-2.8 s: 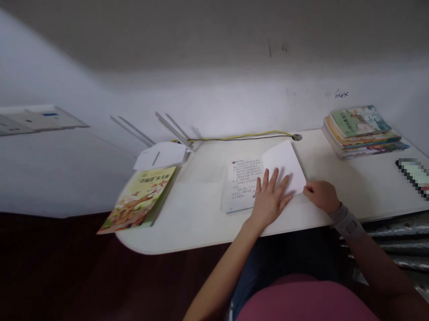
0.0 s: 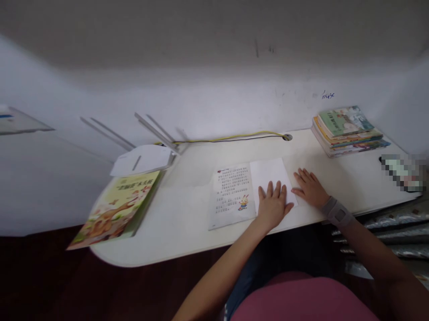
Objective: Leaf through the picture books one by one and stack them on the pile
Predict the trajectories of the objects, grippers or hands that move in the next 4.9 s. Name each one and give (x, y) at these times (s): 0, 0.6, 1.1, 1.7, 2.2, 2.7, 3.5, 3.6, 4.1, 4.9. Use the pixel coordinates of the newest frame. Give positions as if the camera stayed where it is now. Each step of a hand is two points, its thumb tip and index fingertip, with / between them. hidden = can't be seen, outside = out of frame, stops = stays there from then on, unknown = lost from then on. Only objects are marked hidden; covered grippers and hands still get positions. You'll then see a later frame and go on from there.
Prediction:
blue picture book: (251, 191) (254, 188) (258, 185) (261, 185) (258, 186) (261, 185) (267, 184) (266, 183) (268, 183) (273, 180)
clear plastic book cover: (276, 186) (273, 185) (269, 184) (258, 188) (253, 187) (256, 186) (259, 185) (259, 184) (260, 184) (250, 187)
left hand: (292, 204)/(286, 187) (285, 198)/(283, 181) (286, 196)/(288, 181) (239, 191)/(230, 179) (236, 208)/(225, 191) (239, 209)/(226, 194) (231, 206)/(230, 196) (231, 206)/(230, 196) (231, 207)/(231, 196) (234, 208)/(229, 197)
right hand: (292, 190)/(294, 174) (292, 191)/(292, 175) (293, 192)/(293, 175) (293, 190)/(290, 176) (258, 215)/(257, 192) (263, 211)/(262, 189) (267, 203)/(265, 192) (268, 203)/(265, 192) (269, 204)/(266, 192) (242, 218)/(240, 200)

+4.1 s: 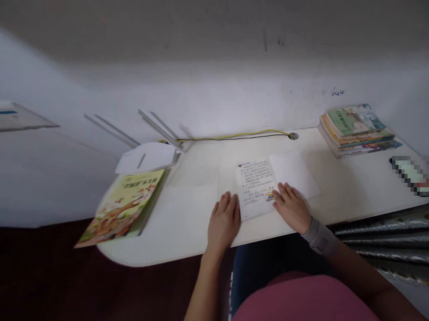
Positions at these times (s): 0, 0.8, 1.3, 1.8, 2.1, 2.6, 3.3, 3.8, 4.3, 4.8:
blue picture book: (273, 184) (279, 181) (272, 183) (295, 176) (289, 173) (291, 176) (284, 176) (287, 179) (288, 181) (289, 183)
clear plastic book cover: (267, 185) (256, 188) (245, 191) (257, 187) (253, 186) (246, 184) (238, 185) stops
left hand: (237, 208)/(236, 196) (239, 209)/(234, 197) (240, 209)/(234, 197) (237, 207)/(229, 194) (289, 206)/(288, 187) (253, 195)/(246, 182) (260, 200)/(247, 186) stops
right hand: (275, 205)/(272, 192) (247, 219)/(245, 201) (292, 186)/(287, 175) (324, 190)/(319, 187) (295, 175)/(290, 153) (266, 185)/(257, 176) (264, 168)/(265, 149) (268, 170)/(268, 153) (268, 174)/(268, 161) (269, 175)/(270, 164)

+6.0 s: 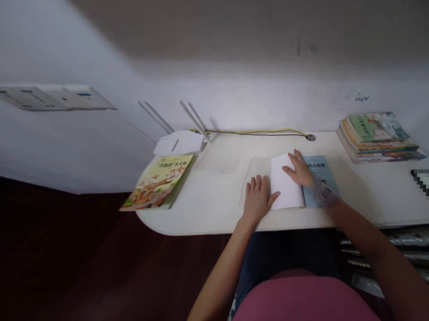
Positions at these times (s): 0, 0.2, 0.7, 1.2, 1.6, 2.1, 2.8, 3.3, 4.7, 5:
blue picture book: (303, 182) (303, 182) (300, 182) (298, 183) (296, 185) (297, 185) (291, 186) (294, 189) (285, 184) (287, 183)
clear plastic book cover: (260, 176) (259, 174) (258, 175) (257, 176) (261, 183) (263, 183) (297, 185) (298, 188) (288, 184) (288, 182)
right hand: (283, 169)/(287, 156) (284, 182)/(290, 164) (281, 186)/(284, 167) (282, 185)/(286, 168) (280, 189)/(285, 172) (277, 190)/(281, 173) (302, 203)/(294, 194) (316, 182)/(322, 168) (289, 165)/(288, 155) (280, 181)/(281, 166)

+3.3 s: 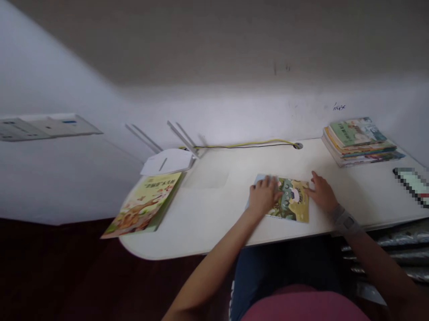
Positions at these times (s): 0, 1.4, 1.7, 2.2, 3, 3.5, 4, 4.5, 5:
blue picture book: (285, 198) (276, 194) stops
clear plastic book cover: (285, 198) (276, 194) stops
left hand: (279, 191)/(271, 179) (277, 188)/(271, 175) (272, 189)/(272, 176) (259, 189)/(248, 179) (257, 183)/(251, 181) (255, 178)/(250, 184) (258, 181)/(260, 181) (261, 175)/(256, 177) (252, 173)/(251, 181)
right hand: (306, 189)/(310, 175) (278, 175)/(276, 165) (270, 192)/(270, 176) (285, 186)/(283, 175) (292, 175)/(287, 171) (294, 169)/(299, 175) (274, 182)/(272, 176) (294, 185)/(294, 172) (293, 185)/(292, 172)

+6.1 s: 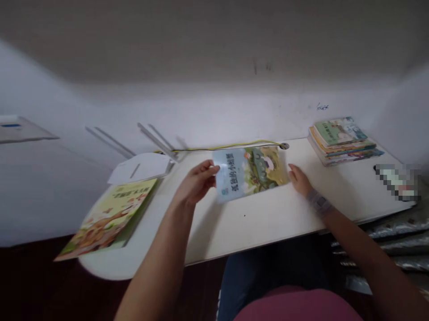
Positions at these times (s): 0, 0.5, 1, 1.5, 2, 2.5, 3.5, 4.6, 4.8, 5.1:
blue picture book: (251, 171) (338, 125) (340, 127) stops
yellow picture book: (109, 218) (109, 218) (109, 218) (109, 218) (109, 218) (109, 218) (109, 218) (220, 172) (271, 176) (281, 182)
clear plastic book cover: (251, 171) (338, 125) hidden hidden hidden hidden hidden hidden hidden hidden
clear plastic book cover: (189, 180) (189, 180) (189, 180) (189, 180) (190, 172) (236, 164) (209, 222) (209, 222) (209, 222) (228, 201)
left hand: (226, 169)/(223, 169) (316, 125)/(316, 125) unknown
right hand: (289, 174)/(284, 167) (282, 181)/(280, 176) (282, 182)/(279, 179) (284, 181)/(280, 175) (285, 180)/(282, 175) (274, 192)/(270, 176) (289, 213)/(282, 200) (261, 221)/(263, 194) unknown

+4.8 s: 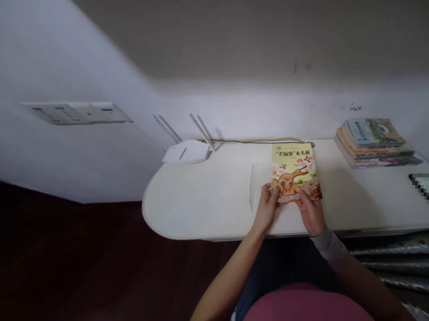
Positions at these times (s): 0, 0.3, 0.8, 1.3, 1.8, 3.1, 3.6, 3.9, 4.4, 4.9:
yellow picture book: (295, 171) (304, 178) (272, 183) (269, 186) (265, 188) (269, 188) (273, 190) (272, 192) (276, 195) (280, 189)
clear plastic book cover: (264, 183) (267, 184) (261, 189) (261, 189) (262, 189) (314, 181) (317, 184) stops
left hand: (277, 187)/(277, 185) (265, 202)/(262, 191) (260, 208)/(258, 193) (240, 207)/(246, 193) (251, 205)/(245, 195) (308, 208)/(304, 191) (316, 211)/(309, 191) (317, 215)/(310, 194) (324, 217)/(314, 195) (325, 217)/(317, 192)

